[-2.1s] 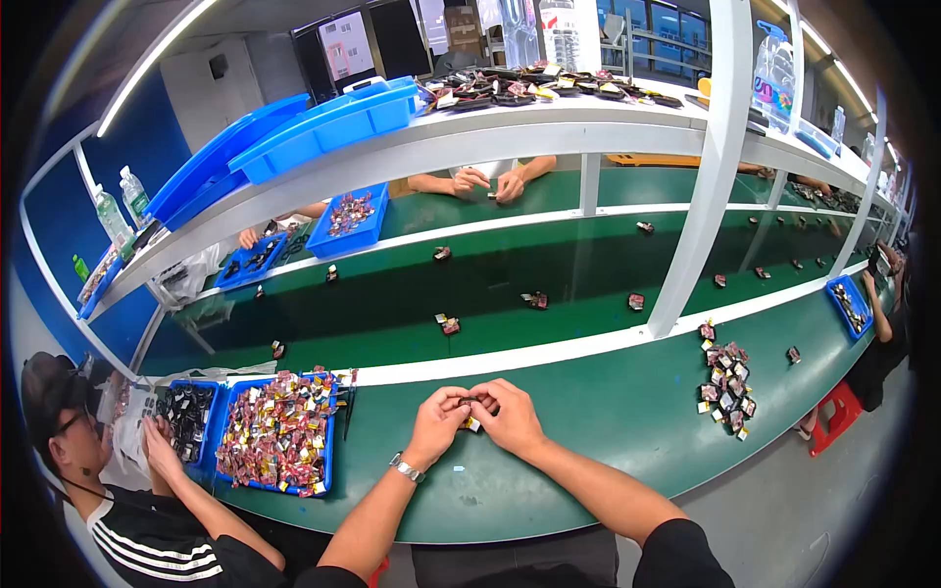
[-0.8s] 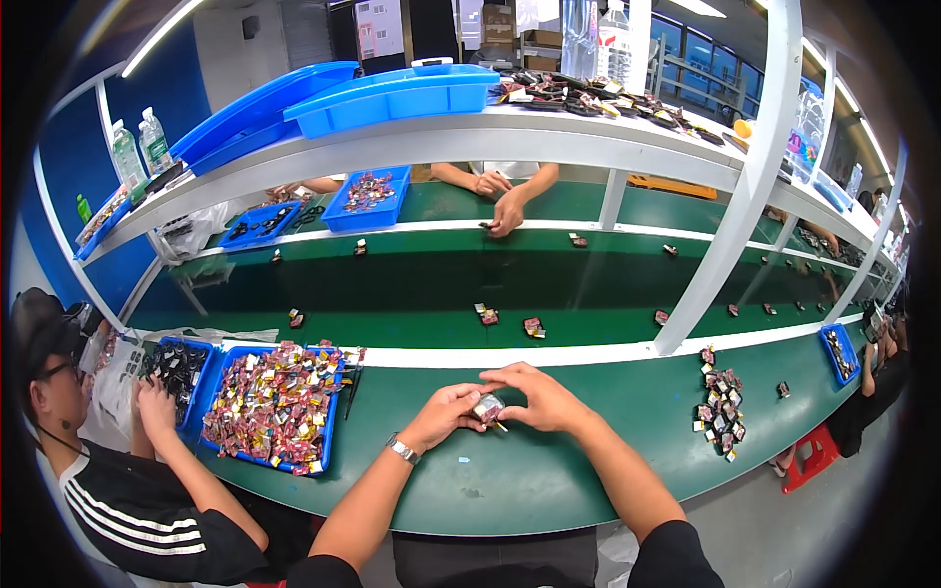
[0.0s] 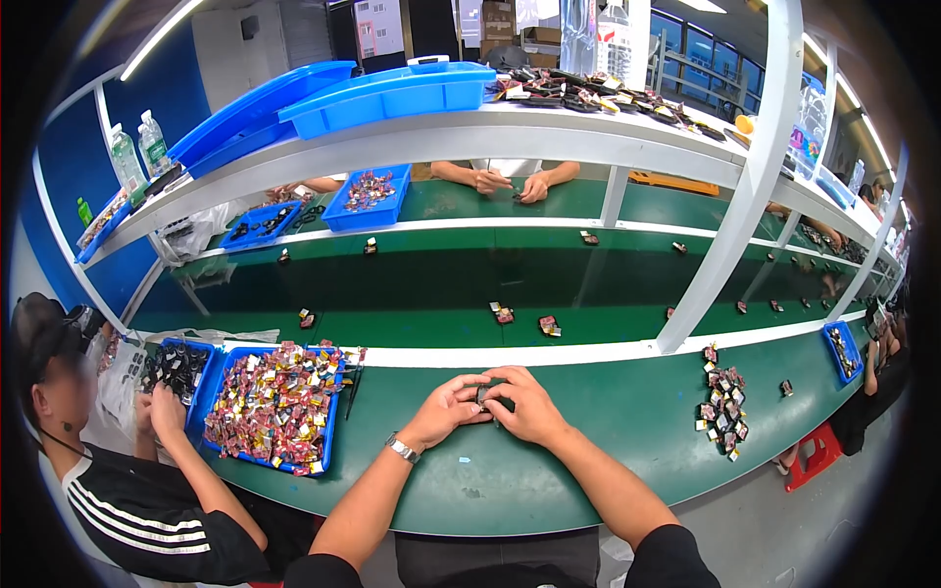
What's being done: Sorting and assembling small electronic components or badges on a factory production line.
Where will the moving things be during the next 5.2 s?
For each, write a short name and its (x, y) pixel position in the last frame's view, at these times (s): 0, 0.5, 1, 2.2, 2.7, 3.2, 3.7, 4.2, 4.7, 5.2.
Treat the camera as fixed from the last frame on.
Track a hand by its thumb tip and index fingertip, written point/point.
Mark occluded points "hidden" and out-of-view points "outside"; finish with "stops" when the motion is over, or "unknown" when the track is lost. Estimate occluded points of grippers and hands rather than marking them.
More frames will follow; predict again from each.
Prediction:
black shell with red circuit board: (484, 397) (489, 399) (492, 398) (494, 394) (495, 391) (494, 394) (502, 406) (525, 344) (536, 328) (536, 328)
black shell with red circuit board: (503, 313) (503, 313) (503, 313) (503, 313) (503, 313) (503, 313) (503, 313) (503, 313) (588, 310) (484, 424)
left hand: (477, 402)/(488, 382) (476, 397)/(483, 384) (474, 397)/(481, 387) (470, 397)/(477, 386) (471, 393)/(477, 383) (471, 392)/(475, 383) (475, 395)/(477, 387) (469, 391)/(465, 368) (473, 394)/(478, 377) (476, 391)/(490, 388)
right hand: (491, 405)/(489, 401) (488, 409)/(486, 402) (486, 406)/(485, 399) (481, 407)/(476, 395) (484, 402)/(485, 392) (480, 398)/(482, 388) (486, 393)/(486, 382) (512, 332)/(512, 327) (573, 318)/(592, 300) (495, 419)/(483, 378)

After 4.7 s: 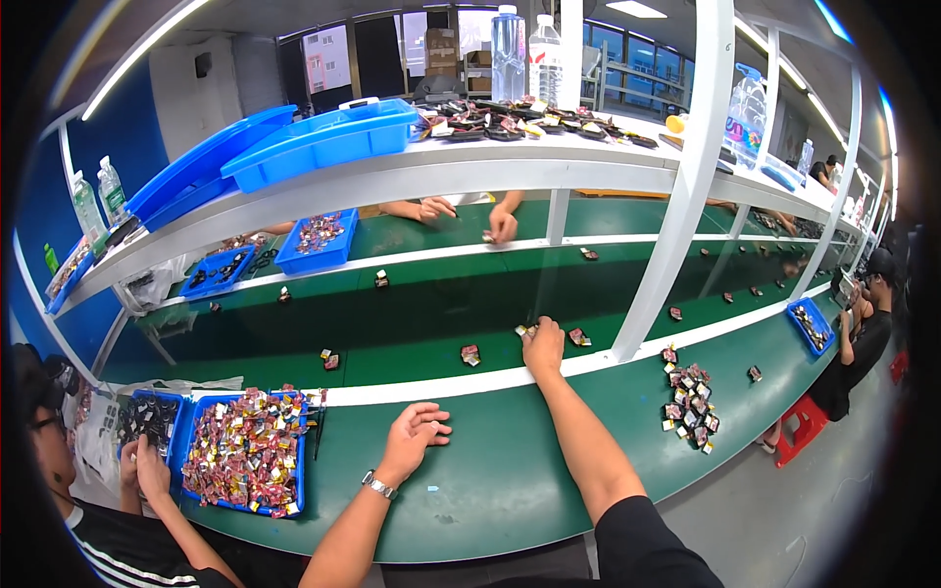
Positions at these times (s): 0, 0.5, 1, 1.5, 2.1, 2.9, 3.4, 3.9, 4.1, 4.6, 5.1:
black shell with red circuit board: (528, 332) (419, 450) (429, 433) (439, 434) (450, 428) (446, 423) (446, 422) (444, 423) (444, 426) (449, 432) (472, 351)
right hand: (526, 338)/(542, 319) (457, 445)/(440, 407) (451, 442)/(444, 432) (448, 443)/(446, 437) (443, 435)/(440, 427) (441, 438)/(434, 425) (444, 435)/(435, 423) (445, 426)/(445, 419) (445, 426)/(445, 417) (445, 425)/(447, 412) (478, 345)/(483, 339)

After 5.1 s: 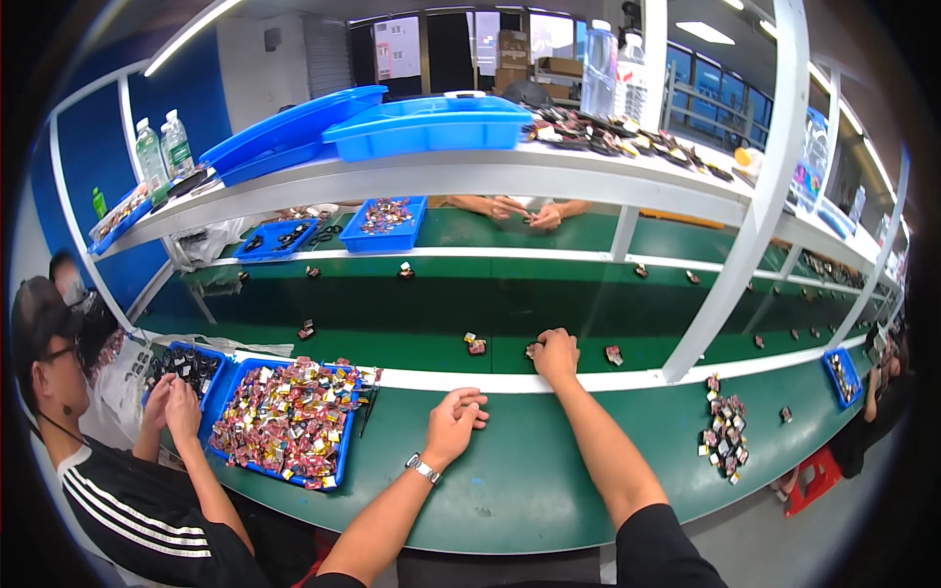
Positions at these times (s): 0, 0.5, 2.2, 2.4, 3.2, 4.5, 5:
black shell with red circuit board: (535, 350) (569, 351) stops
black shell with red circuit board: (475, 344) (475, 351) (516, 419) (519, 415) (517, 417) (514, 413) (517, 421)
left hand: (473, 405)/(477, 392) (463, 398)/(464, 393) (486, 425)/(496, 412) (483, 421)/(495, 409) stops
right hand: (537, 345)/(542, 341) (479, 360)/(497, 336) (498, 436)/(497, 431) (496, 429)/(494, 421) (490, 429)/(487, 420) (493, 422)/(494, 412) (496, 417)/(498, 408)

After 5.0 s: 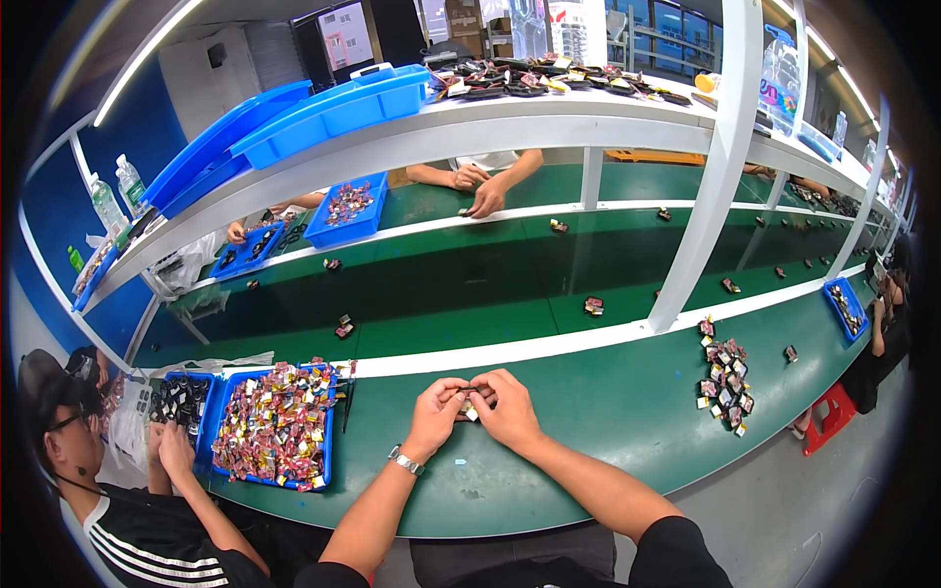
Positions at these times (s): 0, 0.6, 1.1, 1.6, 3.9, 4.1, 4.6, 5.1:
black shell with red circuit board: (469, 404) (514, 313) (552, 306) stops
black shell with red circuit board: (709, 390) (709, 390) (701, 391) (694, 393) (477, 406) stops
left hand: (463, 395)/(468, 385) (449, 385)/(450, 371) (461, 389)/(465, 383) (461, 392)/(466, 387) (470, 404)/(476, 387) (465, 400)/(474, 391) (468, 404)/(470, 397) (467, 400)/(468, 398)
right hand: (473, 394)/(475, 385) (492, 305)/(501, 301) (698, 358)/(699, 348) (694, 389)/(699, 374) (481, 405)/(479, 400) stops

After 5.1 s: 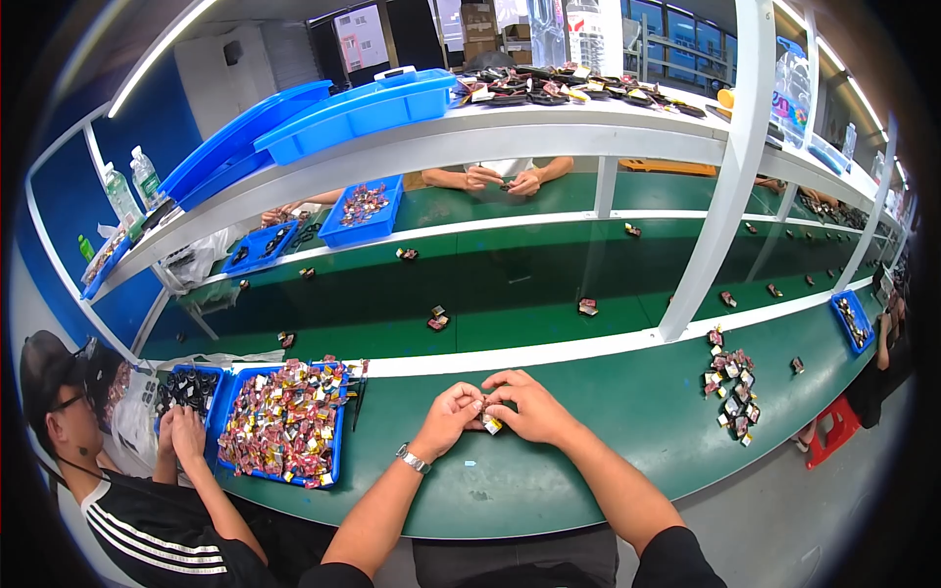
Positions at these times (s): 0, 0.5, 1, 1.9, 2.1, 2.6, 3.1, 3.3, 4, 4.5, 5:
black shell with red circuit board: (487, 415) (495, 403) (496, 394) (498, 387) (492, 389) (494, 399) (495, 399) (496, 398) (623, 306) stops
black shell with red circuit board: (437, 319) (437, 319) (437, 319) (437, 319) (437, 319) (437, 319) (437, 319) (437, 319) (498, 312) (464, 409) (479, 393)
left hand: (479, 402)/(479, 401) (476, 403)/(482, 390) (474, 402)/(480, 389) (472, 401)/(477, 386) (470, 399)/(477, 384) (474, 397)/(478, 385) (477, 401)/(479, 385) (479, 401)/(481, 383) (465, 392)/(470, 380) (476, 393)/(488, 390) (471, 395)/(479, 384)
right hand: (492, 412)/(489, 406) (491, 410)/(489, 401) (487, 410)/(483, 402) (483, 408)/(479, 398) (487, 406)/(485, 395) (486, 398)/(490, 391) (487, 394)/(490, 389) (491, 394)/(492, 387) (494, 324)/(516, 301) (501, 424)/(480, 378) (502, 387)/(497, 374)

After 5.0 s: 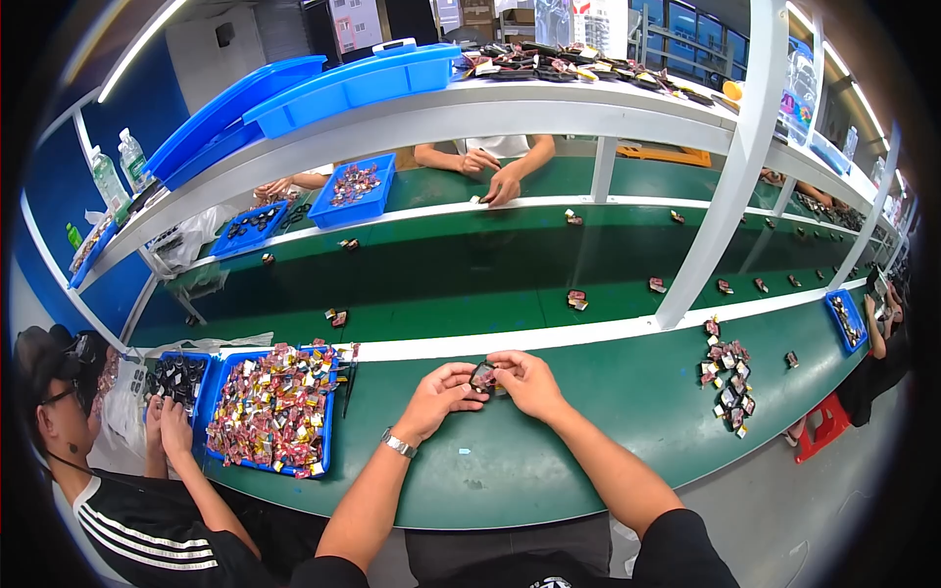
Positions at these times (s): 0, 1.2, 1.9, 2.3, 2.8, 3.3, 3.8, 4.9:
black shell with red circuit board: (482, 379) (490, 381) (499, 381) (495, 379) (501, 380) (488, 379) (486, 379) (529, 310)
right hand: (497, 372)/(492, 359) (484, 393)/(483, 389) (481, 395)/(478, 387) (473, 392)/(469, 383) (476, 396)/(468, 386) (479, 386)/(480, 376) (477, 388)/(478, 374) (527, 303)/(530, 299)

